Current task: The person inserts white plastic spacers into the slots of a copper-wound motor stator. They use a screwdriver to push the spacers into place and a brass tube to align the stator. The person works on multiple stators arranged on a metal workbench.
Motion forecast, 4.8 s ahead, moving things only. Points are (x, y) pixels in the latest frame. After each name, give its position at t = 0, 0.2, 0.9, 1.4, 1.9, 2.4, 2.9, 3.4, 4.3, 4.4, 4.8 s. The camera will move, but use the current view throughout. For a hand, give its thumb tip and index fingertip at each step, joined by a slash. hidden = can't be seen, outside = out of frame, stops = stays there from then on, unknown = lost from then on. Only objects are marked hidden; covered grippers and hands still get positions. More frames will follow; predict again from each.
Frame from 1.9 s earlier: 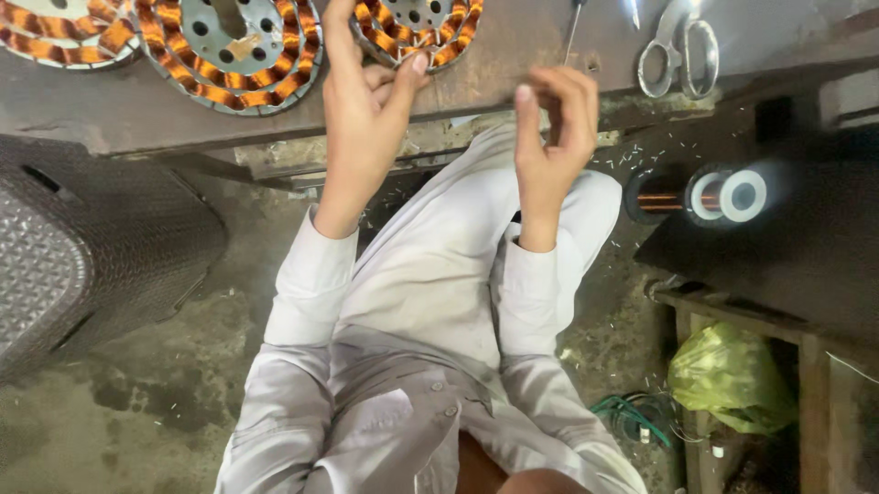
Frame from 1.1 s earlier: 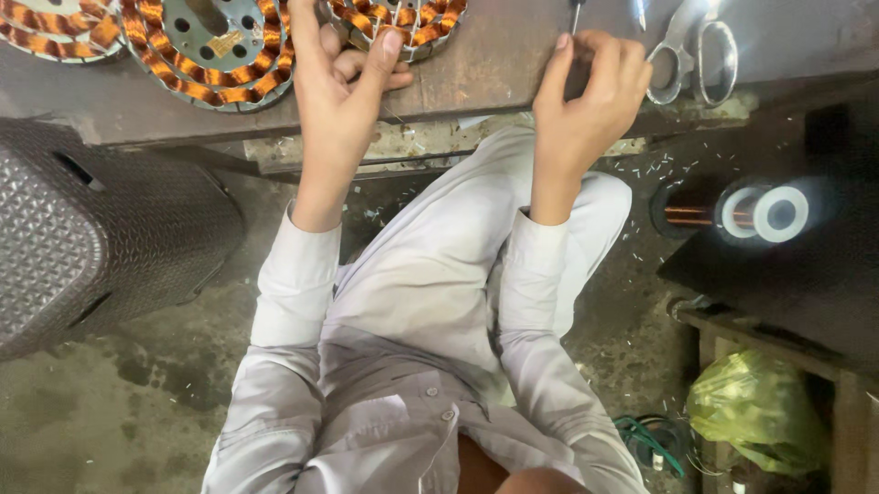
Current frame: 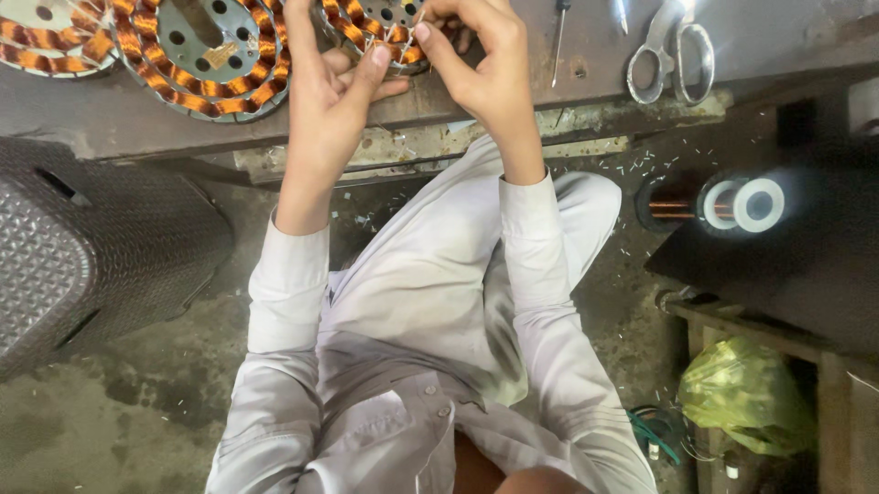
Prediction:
copper-wound stator with shaft: (385, 22) (376, 14) outside (362, 1) (386, 43) (380, 48) (376, 32) outside outside stops
left hand: (381, 48)/outside (372, 59)/outside (356, 68)/outside (358, 75)/outside (372, 54)/outside (370, 56)/outside (368, 64)/outside (375, 41)/outside (444, 48)/(462, 16) (440, 48)/(455, 21) (407, 95)/(412, 83)
right hand: (422, 27)/(425, 20) (415, 30)/(423, 21) (380, 49)/(384, 36) (378, 44)/(381, 28) (407, 35)/(421, 33) (406, 35)/(418, 37) (398, 68)/(403, 37) (459, 40)/(463, 45) (475, 67)/(480, 71) (479, 59)/(483, 64) (473, 77)/(468, 77)

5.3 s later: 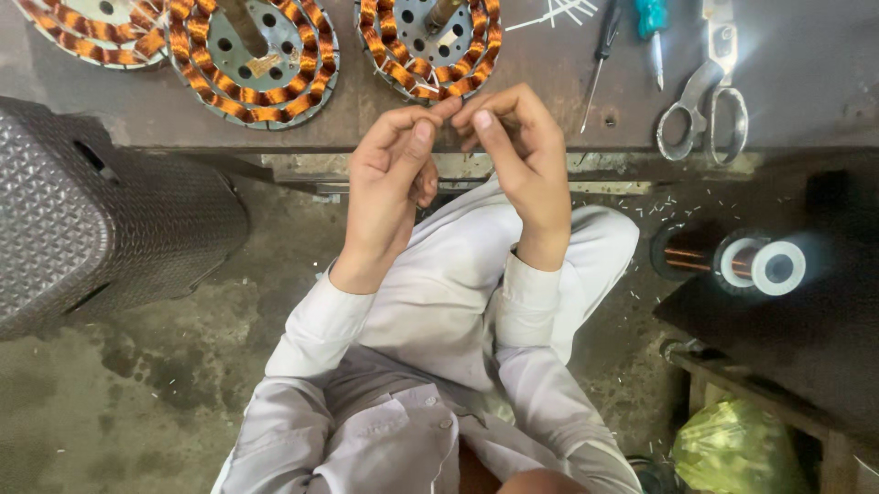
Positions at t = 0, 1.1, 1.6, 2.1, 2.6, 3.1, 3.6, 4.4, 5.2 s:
left hand: (421, 128)/(433, 123) (380, 114)/(388, 103) (361, 89)/(364, 80) (328, 122)/(332, 102) (280, 85)/(310, 93) (291, 75)/(321, 80) (321, 120)/(320, 97) (324, 116)/(330, 96) (323, 114)/(328, 105)
right hand: (483, 112)/(479, 116) (457, 87)/(454, 88) (375, 108)/(369, 100) (325, 68)/(339, 72) (265, 29)/(277, 49) (314, 89)/(332, 90) (277, 32)/(291, 42) (322, 79)/(339, 82) (334, 104)/(344, 104)

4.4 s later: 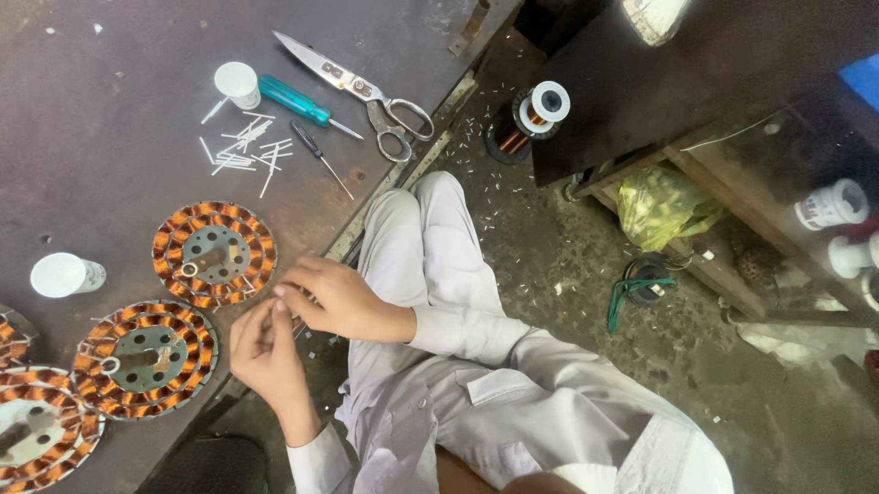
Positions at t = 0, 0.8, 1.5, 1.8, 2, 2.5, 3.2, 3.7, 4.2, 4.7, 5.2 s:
left hand: (281, 308)/(274, 298) (282, 308)/(279, 302) (293, 301)/(291, 294) (302, 311)/(290, 306) (292, 305)/(287, 299) (314, 308)/(301, 298) (324, 316)/(317, 302) (274, 289)/(273, 279) (262, 289)/(265, 280) (264, 287)/(260, 268) (272, 282)/(269, 276)
right hand: (277, 296)/(281, 290) (289, 299)/(291, 295) (312, 290)/(318, 294) (288, 285)/(295, 284) (305, 269)/(319, 275) (278, 275)/(288, 281) (262, 287)/(267, 296) (279, 267)/(278, 257) (271, 275)/(270, 265) (277, 281)/(272, 273) (283, 263)/(286, 253)

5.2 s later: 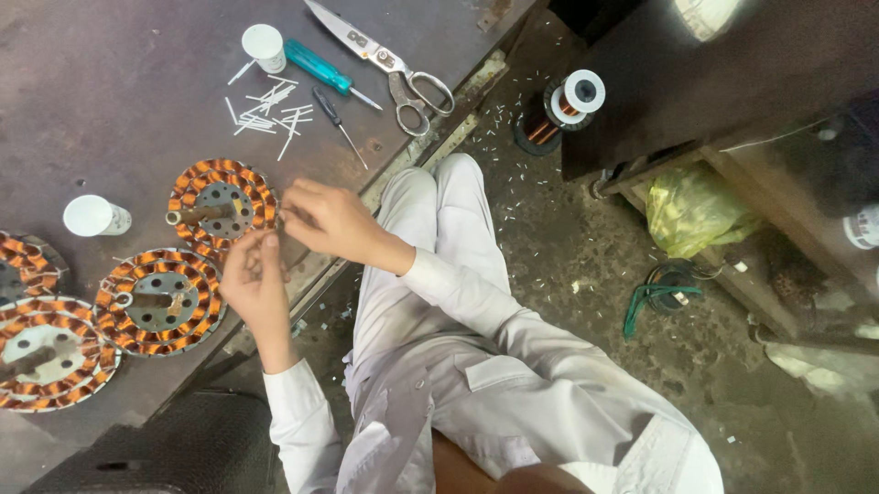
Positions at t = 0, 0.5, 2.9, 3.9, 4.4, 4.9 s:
large metal scissors: (393, 66) (408, 109) (408, 92) stops
left hand: (272, 236)/(269, 230) (268, 235)/(267, 228) (258, 312)/(219, 312) (288, 262)/(285, 255) (269, 251)/(278, 246) (272, 252)/(273, 250)
right hand: (279, 215)/(283, 206) (412, 113)/(409, 76) unknown

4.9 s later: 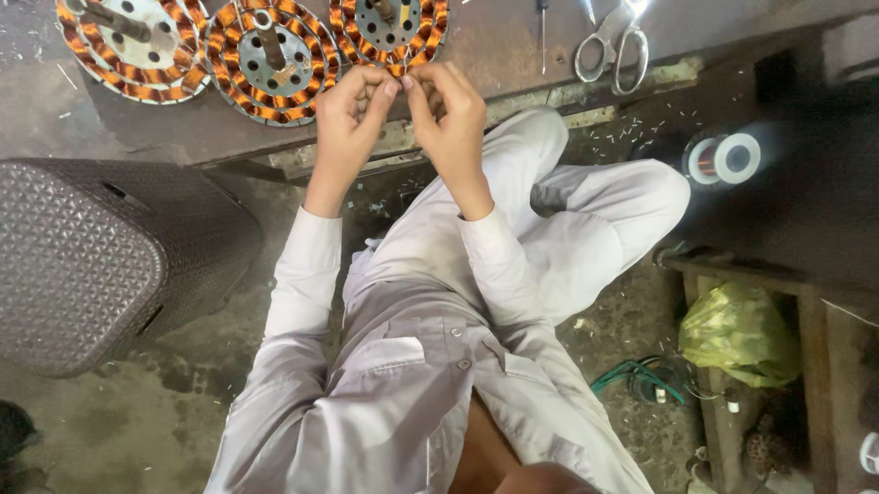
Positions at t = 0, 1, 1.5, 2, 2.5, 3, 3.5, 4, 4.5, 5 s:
copper-wound stator with shaft: (389, 25) (373, 16) (381, 1) outside outside outside outside outside outside outside
left hand: (392, 81)/(393, 81) (375, 65)/(382, 48) (378, 54)/(380, 38) (372, 35)/(373, 35) (358, 45)/(363, 43) (344, 44)/(356, 40) (347, 42)/(362, 38) (343, 37)/(361, 30) (354, 36)/(364, 32) (345, 31)/(361, 33)
right hand: (408, 79)/(411, 78) (384, 67)/(362, 54) (385, 62)/(359, 52) (377, 42)/(362, 19) (364, 40)/(353, 20) (342, 26)/outside (342, 52)/(333, 17) (346, 24)/outside (339, 19)/outside (342, 17)/outside

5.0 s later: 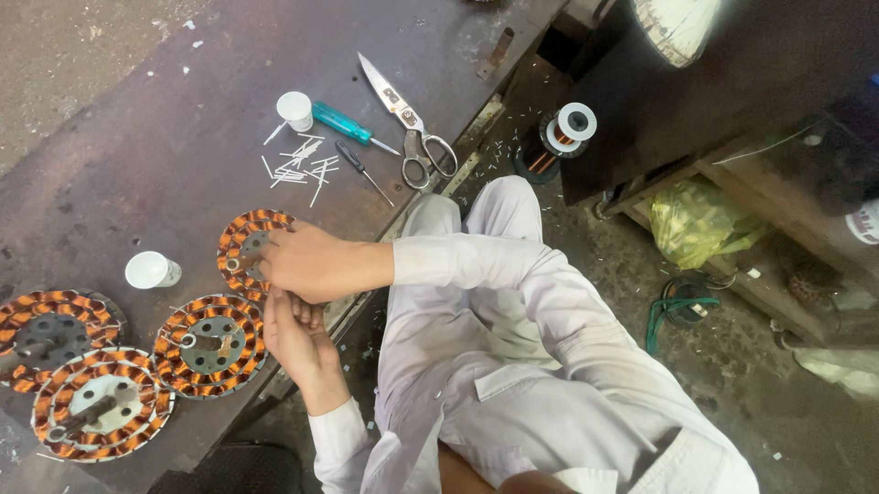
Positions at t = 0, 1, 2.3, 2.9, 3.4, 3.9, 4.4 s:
left hand: (275, 287)/(286, 280) (284, 286)/(279, 270) (307, 293)/(296, 294) (321, 291)/(289, 285) (295, 289)/(294, 292) (288, 294)/(289, 301) (287, 273)/(278, 274)
right hand: (271, 288)/(263, 272) (272, 284)/(254, 268) (302, 241)/(305, 231) (312, 252)/(292, 243) (308, 256)/(312, 251) (311, 260)/(323, 259) (320, 201)/(328, 207)

